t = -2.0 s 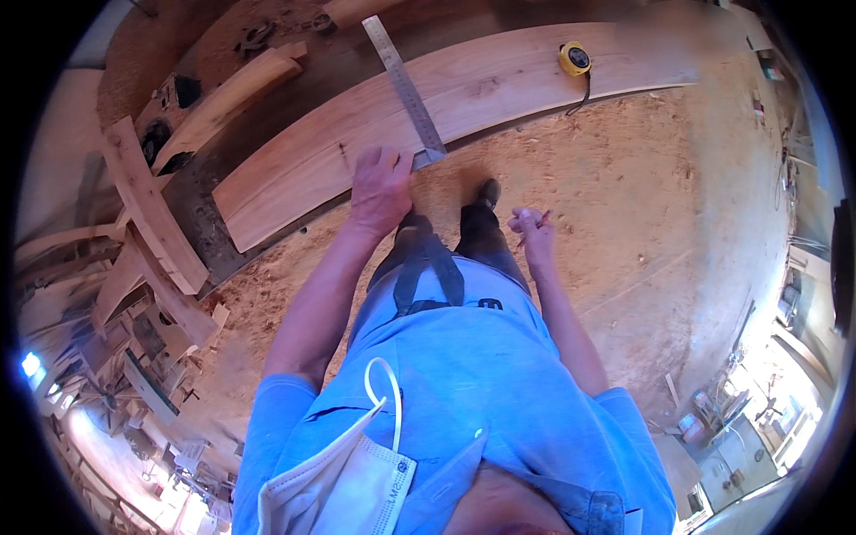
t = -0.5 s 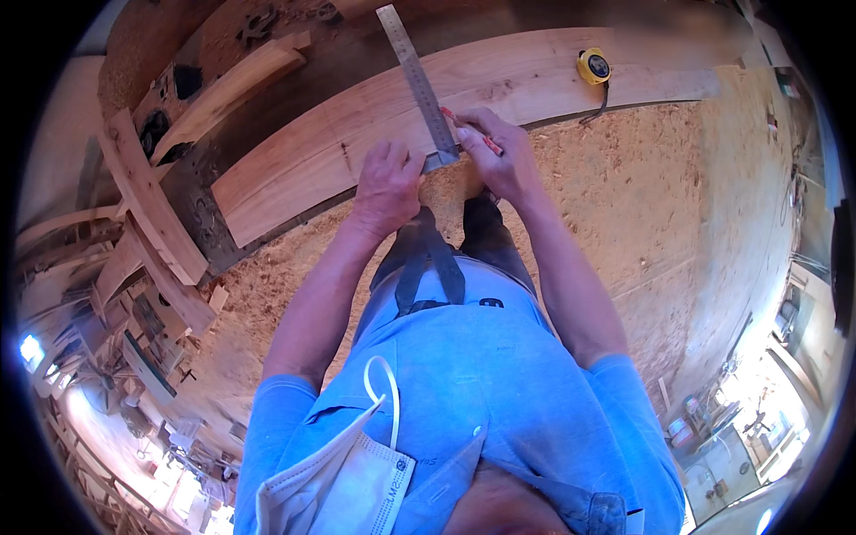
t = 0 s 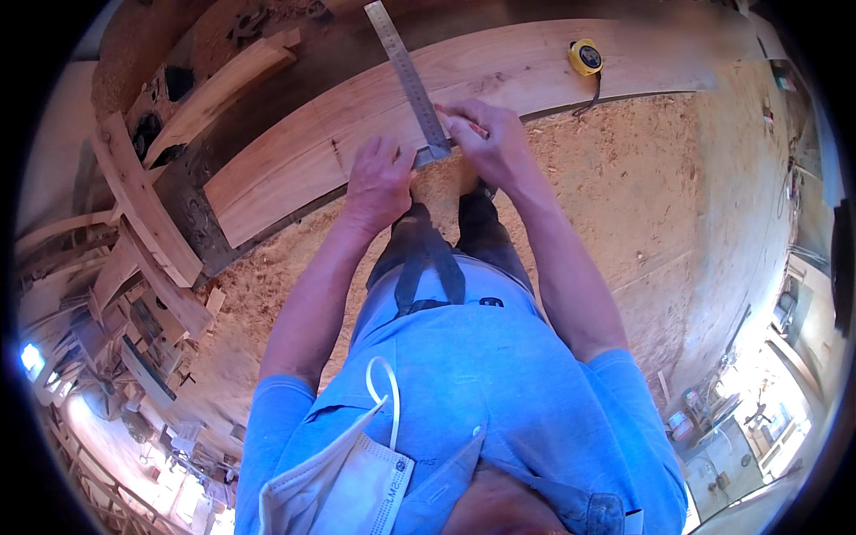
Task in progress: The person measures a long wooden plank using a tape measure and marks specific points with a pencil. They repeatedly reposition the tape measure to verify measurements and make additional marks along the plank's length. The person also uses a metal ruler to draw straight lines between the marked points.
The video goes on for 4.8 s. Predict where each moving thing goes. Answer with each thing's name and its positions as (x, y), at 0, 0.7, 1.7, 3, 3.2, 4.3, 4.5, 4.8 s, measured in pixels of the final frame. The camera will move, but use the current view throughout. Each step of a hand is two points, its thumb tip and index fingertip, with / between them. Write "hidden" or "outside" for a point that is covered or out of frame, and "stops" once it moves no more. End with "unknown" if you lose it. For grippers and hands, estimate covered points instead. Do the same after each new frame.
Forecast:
metal try square ruler: (413, 87) (399, 91) (436, 72) (446, 71) (445, 70) (358, 110) (327, 107) (309, 79)
red pencil: (463, 120) (508, 213) (544, 176) (507, 108) (507, 106) (544, 181) (544, 182) (548, 187)
left hand: (411, 176)/(411, 157) (401, 176)/(402, 158) (447, 155)/(452, 137) (451, 157)/(453, 143) (452, 157)/(454, 143) (307, 182)/(318, 159) (278, 155)/(283, 133) (242, 139)/(232, 125)
right hand: (453, 125)/(448, 114) (500, 215)/(497, 205) (539, 185)/(533, 170) (504, 114)/(501, 96) (505, 113)/(500, 101) (539, 188)/(538, 175) stops

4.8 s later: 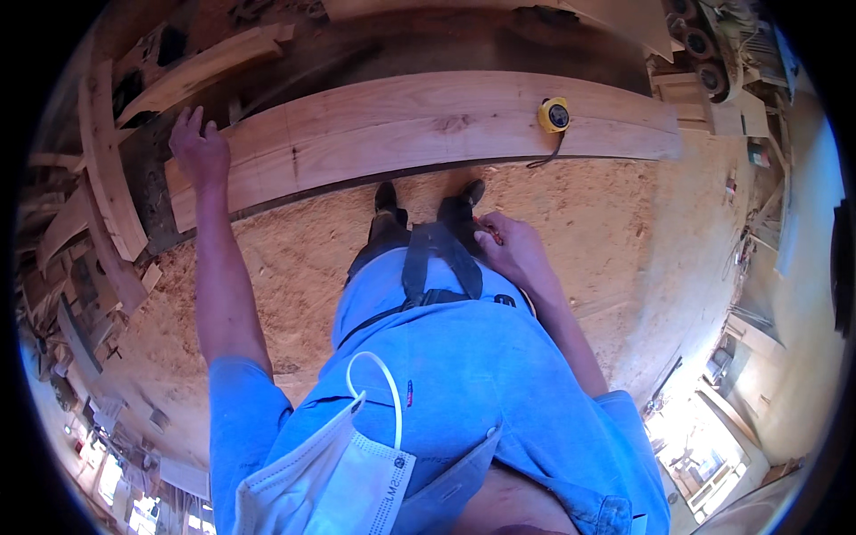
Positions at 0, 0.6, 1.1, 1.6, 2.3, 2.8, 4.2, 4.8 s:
red pencil: (490, 231) hidden hidden hidden hidden (567, 215) (574, 195) (577, 194)
yellow tape measure: (554, 115) (554, 115) (547, 113) (501, 167) (502, 226) (443, 218) (441, 168) (429, 172)
left hand: (213, 122)/(208, 105) (354, 127)/(348, 106) (373, 172)/(367, 149) (455, 184)/(462, 177) (512, 238)/(503, 199) (454, 218)/(438, 219) (449, 167)/(438, 167) (453, 169)/(437, 166)
right hand: (479, 237)/(483, 222) (486, 221)/(484, 215) (540, 120)/(547, 91) (492, 180)/(499, 142) (502, 223)/(503, 220) (576, 174)/(571, 175) (594, 154)/(593, 160) (597, 155)/(595, 161)

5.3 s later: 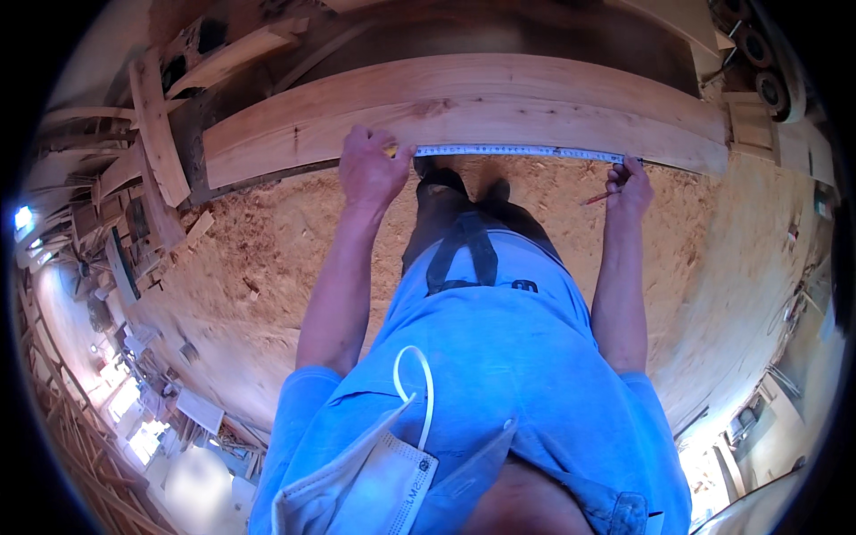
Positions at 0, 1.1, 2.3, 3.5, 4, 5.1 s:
red pencil: (598, 198) (596, 196) hidden hidden hidden (721, 176)
yellow tape measure: (392, 151) (389, 146) (456, 185) (617, 255) (584, 203) (682, 167)
left hand: (411, 150)/(393, 145) (409, 147)/(398, 146) (469, 172)/(458, 170) (274, 182)/(288, 178) (277, 187)/(288, 192) (574, 82)/(559, 62)
right hand: (627, 154)/(624, 161) (624, 155)/(622, 161) (511, 160)/(507, 177) (603, 231)/(606, 238) (570, 192)/(579, 201) (680, 160)/(680, 162)

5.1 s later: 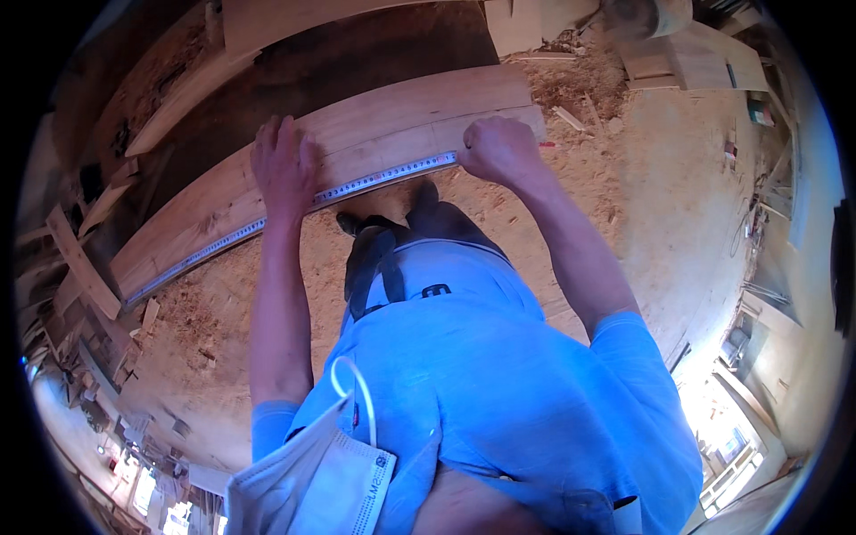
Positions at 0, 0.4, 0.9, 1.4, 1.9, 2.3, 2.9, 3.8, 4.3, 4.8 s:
red pencil: (543, 144) hidden hidden hidden hidden (481, 71) hidden hidden hidden hidden
yellow tape measure: (479, 158) (437, 240) (452, 229) (482, 160) (448, 127) (407, 79) (390, 72) (375, 78) (384, 76) (387, 74)
left hand: (306, 139)/(292, 124) (309, 124)/(301, 117) (313, 126)/(305, 118) (317, 125)/(307, 116) (316, 125)/(307, 115) (316, 128)/(306, 121) (311, 124)/(302, 117) (322, 116)/(315, 117) stops
right hand: (471, 153)/(478, 152) (412, 233)/(413, 233) (422, 222)/(432, 223) (484, 128)/(477, 136) (433, 92)/(438, 97) (386, 59)/(399, 64) (380, 60)/(399, 65) (396, 63)/(392, 61) stops

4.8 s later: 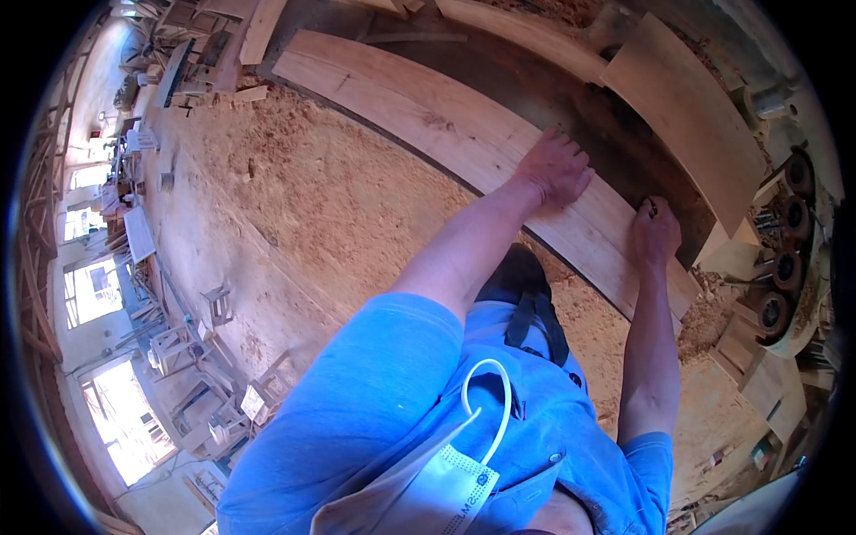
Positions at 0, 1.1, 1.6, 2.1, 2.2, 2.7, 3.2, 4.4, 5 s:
long knotty wooden plank: (436, 136) (436, 136) (436, 136) (436, 136) (436, 136) (444, 143) (461, 164) (443, 174) (423, 161)
left hand: (589, 173)/(577, 166) (590, 174)/(578, 166) (589, 174)/(576, 167) (575, 167)/(572, 161) (543, 171)/(537, 151) (459, 157)/(442, 148) (448, 168)/(431, 153) (432, 173)/(439, 168) (439, 172)/(438, 166)
right hand: (649, 202)/(651, 199) (650, 202)/(651, 202) (688, 213)/(690, 204) (687, 335)/(681, 329) (680, 325)/(672, 317) (683, 322)/(681, 319) (678, 337)/(676, 327) (664, 351)/(664, 335) (666, 350)/(664, 333)

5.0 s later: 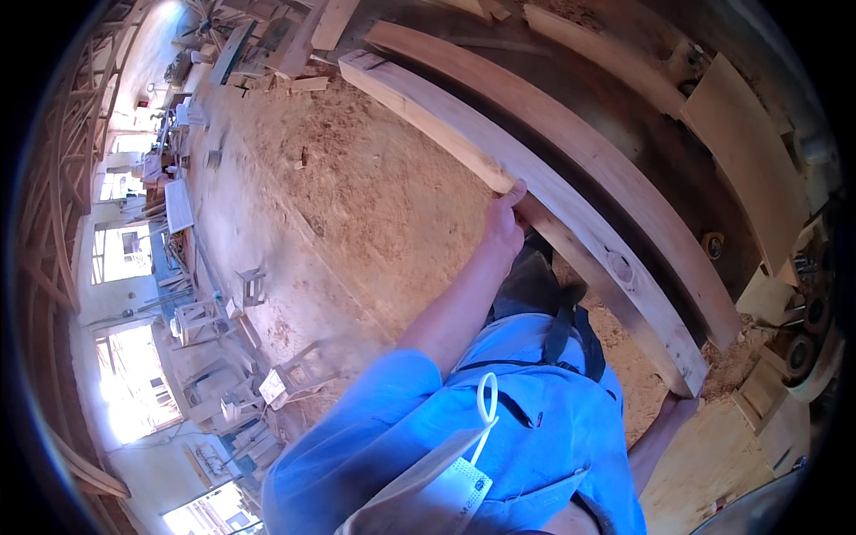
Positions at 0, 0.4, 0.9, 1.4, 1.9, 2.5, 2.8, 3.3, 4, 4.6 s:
long knotty wooden plank: (511, 167) (497, 178) (500, 180) (536, 205) (564, 222) (545, 217) (538, 217) (537, 216) (540, 208) (556, 174)
left hand: (519, 180)/(516, 175) (464, 176)/(490, 168) (475, 184)/(497, 167) (481, 180)/(511, 167) (489, 162)/(513, 153) (472, 160)/(497, 156) (468, 169)/(499, 164) (469, 166)/(493, 160) (465, 167)/(483, 170) (500, 158)/(496, 155)
right hand: (701, 383)/(701, 366) (695, 387)/(687, 377) (698, 420)/(693, 402) (705, 424)/(701, 407) (717, 398)/(711, 381) (707, 382)/(703, 373) (706, 373)/(701, 364) (711, 378)/(709, 365) (696, 375)/(691, 367) (691, 380)/(689, 365)

